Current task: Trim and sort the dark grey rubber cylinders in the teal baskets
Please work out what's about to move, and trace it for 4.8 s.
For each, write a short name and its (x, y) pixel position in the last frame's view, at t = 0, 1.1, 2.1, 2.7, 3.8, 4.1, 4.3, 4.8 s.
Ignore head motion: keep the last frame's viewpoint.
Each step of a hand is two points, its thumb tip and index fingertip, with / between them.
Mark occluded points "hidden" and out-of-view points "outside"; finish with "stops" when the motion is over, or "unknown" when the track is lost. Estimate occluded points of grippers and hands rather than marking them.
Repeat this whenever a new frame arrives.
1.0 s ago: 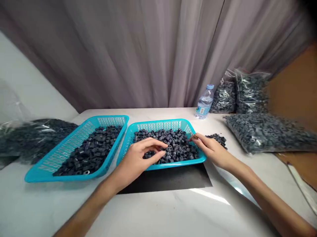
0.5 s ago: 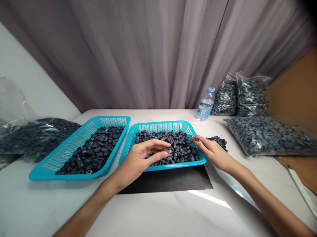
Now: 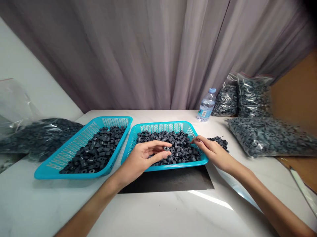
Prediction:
small thread snips: (196, 140) (199, 139) (197, 139) (198, 140) (199, 139) (193, 150) (192, 157) (195, 161)
left hand: (169, 154)/(171, 147) (164, 133)/(165, 133) (186, 150)/(187, 155) (166, 156)/(164, 154) (102, 131)/(107, 130) (107, 129)/(113, 126) (134, 132)/(139, 132) (159, 150)/(162, 151)
right hand: (196, 142)/(192, 145) (197, 141)/(194, 146) (197, 140)/(192, 144) (197, 142)/(193, 146) (200, 141)/(197, 143) (196, 149)/(190, 149) (193, 157)/(188, 160) (196, 161)/(193, 167)

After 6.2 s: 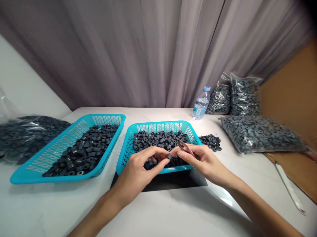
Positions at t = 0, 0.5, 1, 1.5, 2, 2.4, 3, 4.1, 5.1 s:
teal basket of rubber cylinders: (159, 146) (159, 146) (159, 146) (162, 147) (159, 148) (158, 149) (175, 143) (170, 149) (168, 149)
small thread snips: (186, 147) (188, 145) (186, 149) (185, 146) (183, 150) (180, 152) (179, 147) (195, 155) (187, 156)
dark grey rubber cylinder: (169, 157) (167, 155) (164, 155) (162, 156) hidden hidden hidden hidden hidden
left hand: (167, 160)/(169, 157) (166, 159)/(169, 154) (162, 159)/(168, 152) (163, 154)/(164, 150) (121, 130)/(122, 128) (100, 131)/(101, 129) (144, 143)/(140, 133) (138, 145)/(140, 141) (173, 165)/(174, 159)
right hand: (179, 154)/(168, 156) (182, 148)/(173, 153) (179, 149)/(182, 162) (180, 150)/(179, 163) (178, 149)/(176, 160) (175, 154)/(174, 167) (176, 148)/(176, 162) (187, 159)/(191, 162) (181, 157)/(183, 167)

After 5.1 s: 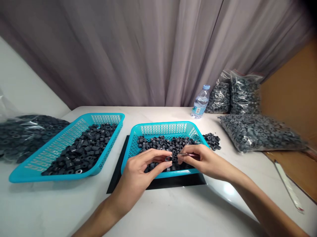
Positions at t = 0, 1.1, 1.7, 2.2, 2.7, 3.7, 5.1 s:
teal basket of rubber cylinders: (166, 148) (165, 149) (164, 150) (166, 150) (167, 147) (160, 153) (166, 149)
small thread snips: (185, 155) (189, 151) (189, 152) (202, 133) (209, 129) (203, 135) (203, 134)
dark grey rubber cylinder: (169, 159) (160, 154) hidden hidden hidden hidden hidden
left hand: (171, 164)/(172, 158) (166, 158)/(167, 151) (92, 133)/(95, 132) (116, 131)/(116, 131) (131, 140)/(130, 128) (158, 133)/(156, 132) (159, 150)/(165, 148)
right hand: (179, 156)/(181, 165) (182, 155)/(182, 156) (184, 155)/(184, 160) (193, 137)/(192, 138) (198, 130)/(210, 140) (194, 133)/(205, 144) (195, 134)/(207, 145)

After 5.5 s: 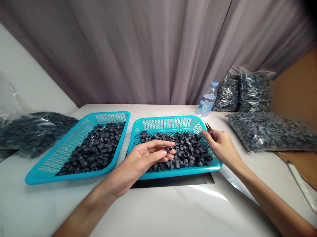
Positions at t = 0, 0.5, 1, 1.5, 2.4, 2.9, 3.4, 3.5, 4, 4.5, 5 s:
dark grey rubber cylinder: (168, 149) (167, 148) (162, 147) (157, 144) hidden hidden hidden hidden hidden hidden hidden
dark grey rubber cylinder: hidden hidden hidden hidden hidden hidden (162, 127) (153, 131) (157, 154) (157, 155) (152, 155)
left hand: (169, 151)/(176, 146) (168, 147)/(173, 146) (161, 143)/(169, 146) (156, 140)/(163, 143) (107, 125)/(112, 121) (177, 134)/(179, 133) (162, 129)/(159, 130) (154, 132)/(146, 130) (158, 160)/(161, 152) (160, 162)/(162, 155) (152, 149)/(151, 153)

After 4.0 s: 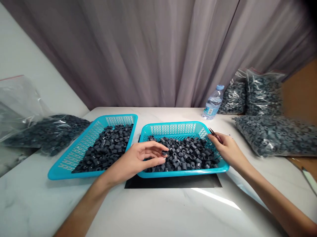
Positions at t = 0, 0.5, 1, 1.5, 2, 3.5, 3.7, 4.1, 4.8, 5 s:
dark grey rubber cylinder: hidden hidden hidden hidden hidden (154, 145) (155, 145) (160, 145) (140, 136) hidden
left hand: (166, 160)/(168, 153) (167, 162)/(169, 156) (160, 149)/(159, 154) (135, 139)/(135, 136) (151, 156)/(149, 159) (147, 138)/(153, 139) (147, 137)/(154, 138) (149, 140)/(157, 140) (135, 130)/(141, 130) (111, 123)/(113, 123)

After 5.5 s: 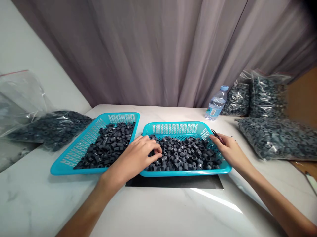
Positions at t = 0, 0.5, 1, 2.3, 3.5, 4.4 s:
left hand: (164, 154)/(162, 157) (164, 153)/(161, 159) (163, 151)/(161, 156) (165, 151)/(165, 152) (151, 152)/(151, 155) (156, 150)/(153, 154)

